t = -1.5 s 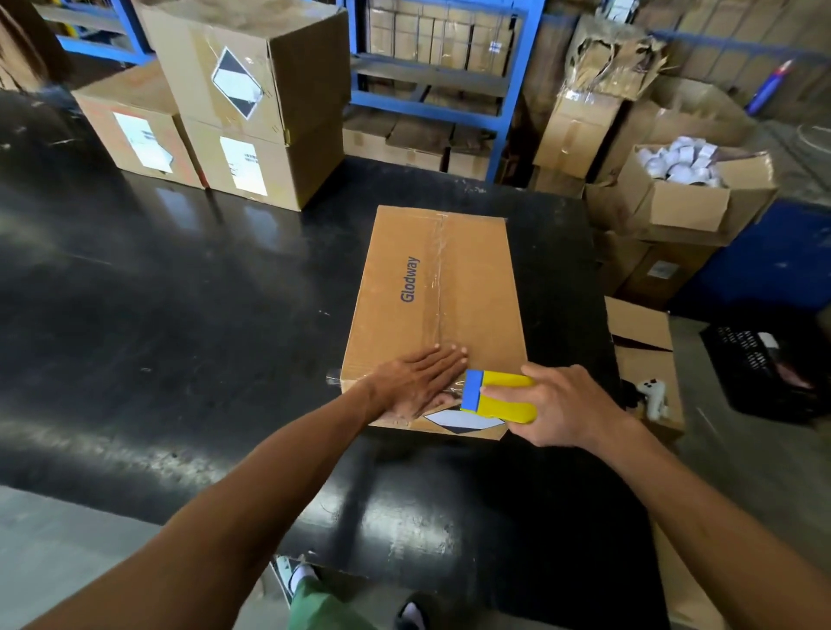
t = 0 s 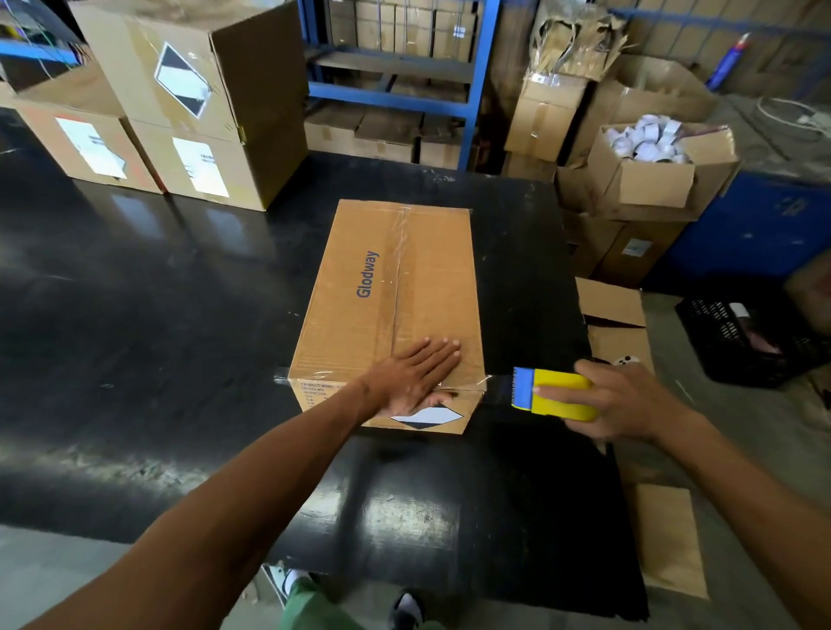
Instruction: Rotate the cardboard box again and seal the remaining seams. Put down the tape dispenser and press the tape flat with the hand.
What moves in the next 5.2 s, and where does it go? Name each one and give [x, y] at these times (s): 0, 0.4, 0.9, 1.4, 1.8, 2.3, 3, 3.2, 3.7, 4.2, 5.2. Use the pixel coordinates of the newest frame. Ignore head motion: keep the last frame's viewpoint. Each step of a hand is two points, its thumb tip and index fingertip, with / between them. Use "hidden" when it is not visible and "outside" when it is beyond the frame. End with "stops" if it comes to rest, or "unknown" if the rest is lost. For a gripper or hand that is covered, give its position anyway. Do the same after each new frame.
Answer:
brown Glodway cardboard box: [393, 307] [394, 306] [395, 305] [398, 303] [397, 303] [391, 304] [385, 303] [386, 303] [369, 299] [372, 292] [367, 290]
yellow and blue tape dispenser: [557, 394] [511, 403] [525, 404] [533, 421] [531, 413] stops
left hand: [447, 393]/[451, 353] [449, 394]/[450, 354] [448, 393]/[459, 354] [450, 394]/[456, 352] [421, 359]/[421, 319] [349, 340]/[320, 315] [320, 346]/[307, 346] [337, 331]/[297, 334] [345, 316]/[302, 293] [327, 316]/[286, 298] [352, 344]/[351, 301]
right hand: [566, 424]/[539, 384] [517, 433]/[500, 401] [530, 390]/[533, 377] [547, 415]/[543, 413] [483, 341]/[496, 322] [453, 348]/[466, 336] [442, 334]/[452, 306] [441, 332]/[465, 305] [383, 362]/[416, 343] [389, 324]/[410, 301] [413, 342]/[444, 304]

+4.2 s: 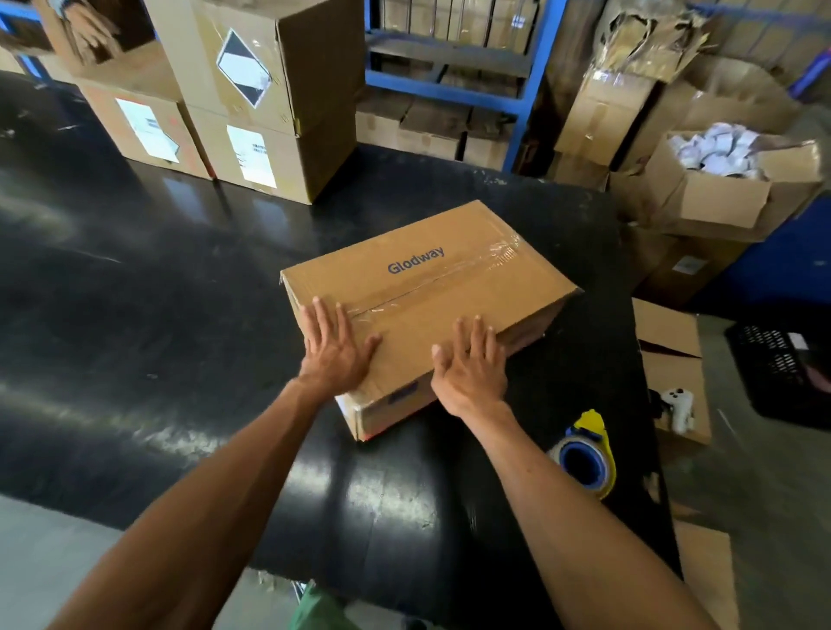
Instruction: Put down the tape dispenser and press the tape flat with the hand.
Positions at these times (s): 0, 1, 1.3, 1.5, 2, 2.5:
left hand: [377, 330]/[334, 306] [403, 364]/[402, 316] stops
right hand: [441, 345]/[464, 320] [466, 367]/[500, 327] [516, 360]/[560, 344] [537, 372]/[582, 370] [563, 376]/[553, 370] [475, 369]/[503, 336]

